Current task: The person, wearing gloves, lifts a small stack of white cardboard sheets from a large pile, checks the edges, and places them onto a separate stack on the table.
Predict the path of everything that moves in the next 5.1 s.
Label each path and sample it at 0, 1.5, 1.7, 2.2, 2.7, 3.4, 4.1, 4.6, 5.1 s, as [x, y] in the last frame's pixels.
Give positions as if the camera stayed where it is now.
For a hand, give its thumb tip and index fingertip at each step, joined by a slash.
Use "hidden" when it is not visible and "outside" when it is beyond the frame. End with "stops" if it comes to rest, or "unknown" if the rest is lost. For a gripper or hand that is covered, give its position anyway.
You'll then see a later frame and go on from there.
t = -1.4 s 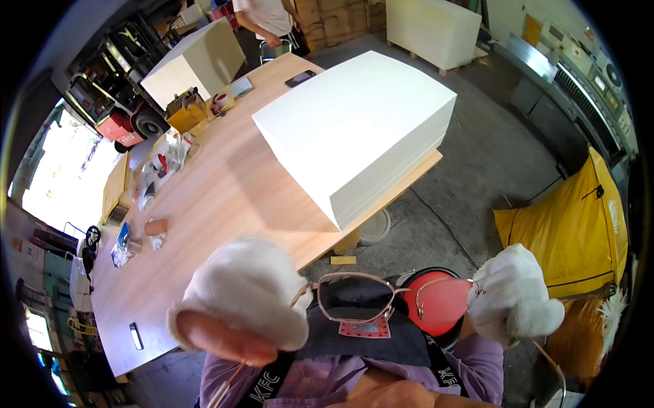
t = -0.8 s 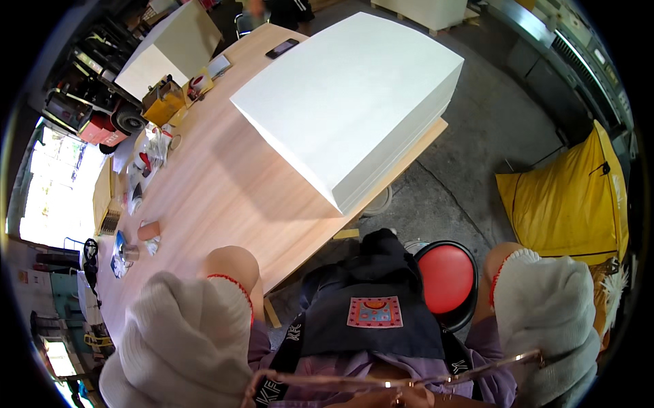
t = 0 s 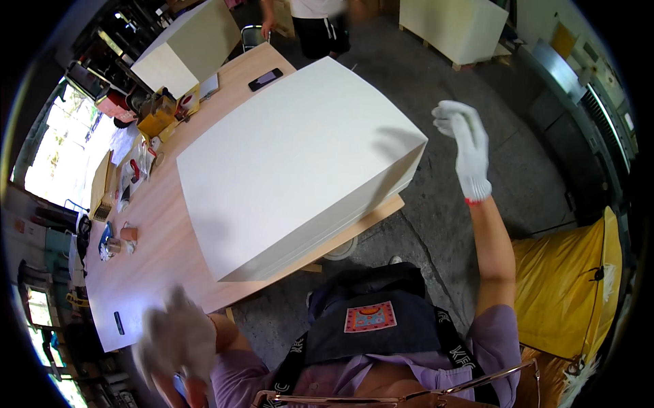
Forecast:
first bunch of white cardboard sheets: [291, 158] [291, 158] [291, 158] [291, 158] [291, 158] [291, 158] [278, 149] stops
left hand: [171, 379]/[167, 347] [250, 407]/[268, 399] outside [283, 137]/[279, 106] [294, 82]/[279, 84] [347, 113]/[343, 99] [376, 150]/[384, 136] [386, 160]/[386, 132] [375, 145]/[386, 129]
right hand: [459, 124]/[443, 115] [439, 177]/[431, 167] [437, 181]/[429, 170] [428, 175]/[436, 154] [429, 177]/[440, 164] [420, 156]/[431, 156] [417, 112]/[411, 127] [424, 117]/[419, 133] [425, 118]/[418, 133]

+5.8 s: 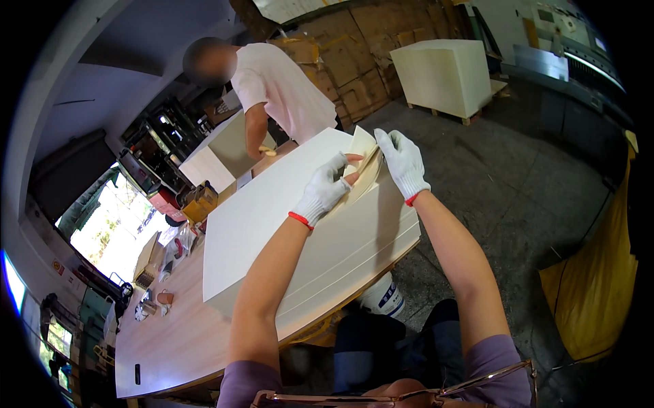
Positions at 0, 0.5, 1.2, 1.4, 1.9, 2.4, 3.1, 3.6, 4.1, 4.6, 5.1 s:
left hand: [359, 178]/[359, 162] [349, 169]/[359, 150] [348, 169]/[359, 163] [349, 168]/[357, 163] [352, 168]/[359, 164] [356, 174]/[361, 168] [358, 175]/[361, 162] [366, 185]/[363, 170] [360, 180]/[362, 157] [357, 168]/[357, 156] [366, 187]/[361, 169]

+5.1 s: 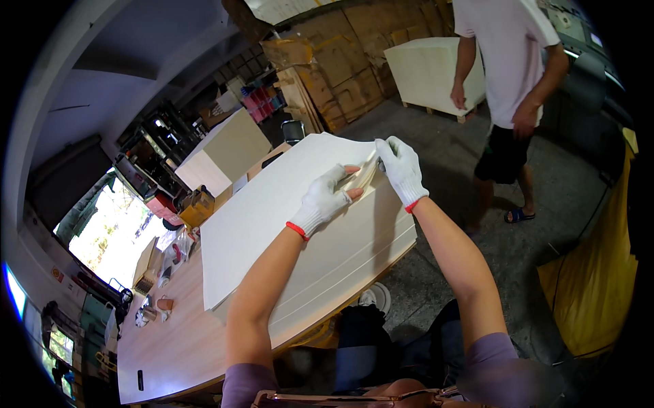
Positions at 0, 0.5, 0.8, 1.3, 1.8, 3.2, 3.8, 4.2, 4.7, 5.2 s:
left hand: [360, 192]/[356, 173] [342, 178]/[351, 165] [350, 183]/[359, 176] [362, 190]/[357, 174] [356, 186]/[358, 173] [358, 191]/[364, 166] [358, 181]/[358, 163] [360, 189]/[356, 175] [354, 182]/[353, 165] [357, 184]/[359, 169]
right hand: [378, 140]/[383, 159] [380, 167]/[397, 164] [366, 153]/[379, 151] [378, 143]/[385, 157] [378, 144]/[383, 156] [389, 154]/[406, 160] [374, 156]/[386, 155] [380, 146]/[386, 162] stops

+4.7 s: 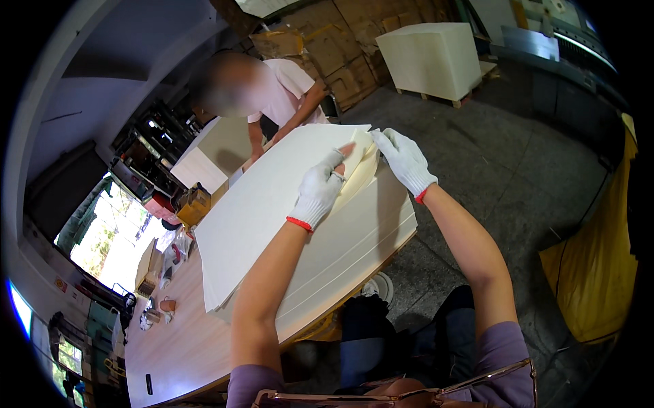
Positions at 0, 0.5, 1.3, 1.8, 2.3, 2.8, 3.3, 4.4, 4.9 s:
left hand: [351, 172]/[349, 154] [354, 173]/[355, 158] [355, 171]/[357, 159] [361, 182]/[362, 164] [357, 180]/[360, 160] [354, 178]/[358, 160] [360, 178]/[356, 163] [365, 181]/[361, 165] [356, 174]/[358, 160]
right hand: [377, 133]/[380, 146] [377, 134]/[382, 148] [376, 135]/[386, 150] [379, 135]/[388, 150] [380, 164]/[398, 163] [365, 140]/[379, 145] [379, 135]/[380, 145] [379, 138]/[382, 147] [378, 138]/[384, 150]

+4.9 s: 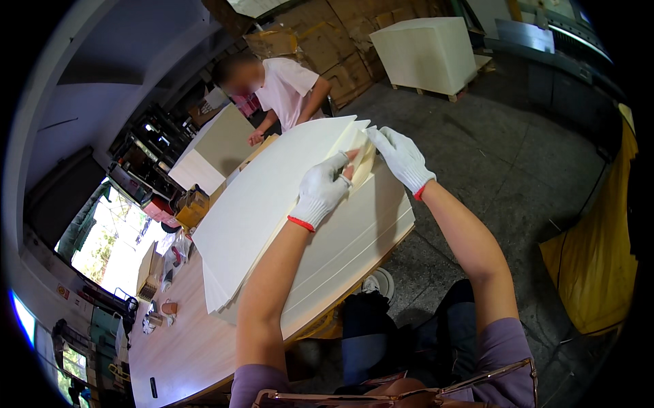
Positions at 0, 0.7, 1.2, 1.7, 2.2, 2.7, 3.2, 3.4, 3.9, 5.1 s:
first bunch of white cardboard sheets: [264, 187] [263, 188] [258, 204] [275, 205] [314, 262] [219, 350] [229, 373] [219, 357] [218, 325] [204, 332]
second bunch of white cardboard sheets: hidden hidden hidden hidden hidden [265, 221] [265, 221] [265, 221] [265, 221] [273, 200]
left hand: [351, 170]/[352, 156] [356, 181]/[358, 150] [337, 250]/[339, 234] [275, 296]/[290, 283] [254, 328]/[264, 314] outside/[227, 406] outside [239, 398]/[238, 396] [224, 361]/[226, 359] [342, 176]/[348, 166]
right hand: [372, 133]/[378, 145] [389, 127]/[395, 139] [321, 147]/[322, 146] [329, 177]/[326, 174] [461, 197]/[448, 200] [236, 301]/[239, 298] [257, 356]/[253, 348] [272, 372]/[269, 368] [287, 362]/[283, 361] [363, 146]/[382, 143]

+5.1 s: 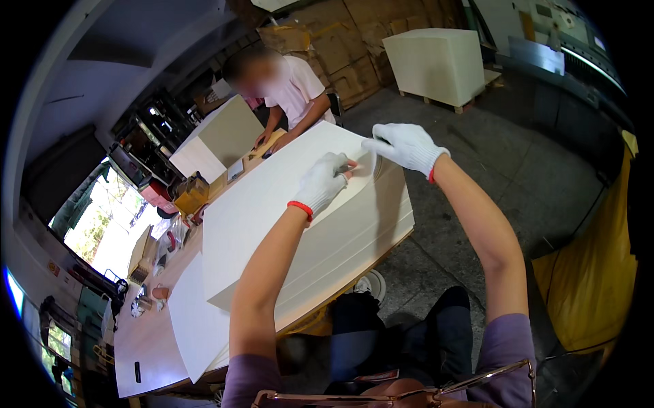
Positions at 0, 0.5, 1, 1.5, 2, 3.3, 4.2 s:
left hand: [345, 175]/[352, 166] [361, 177]/[358, 157] [353, 171]/[354, 154] [362, 177]/[358, 158] [356, 175]/[357, 164] [360, 178]/[355, 162] [359, 169]/[359, 152]
right hand: [369, 148]/[387, 147] [376, 131]/[380, 147] [374, 133]/[382, 149] [376, 134]/[381, 148] [376, 134]/[382, 149] [376, 134]/[383, 149] [374, 158]/[389, 150]

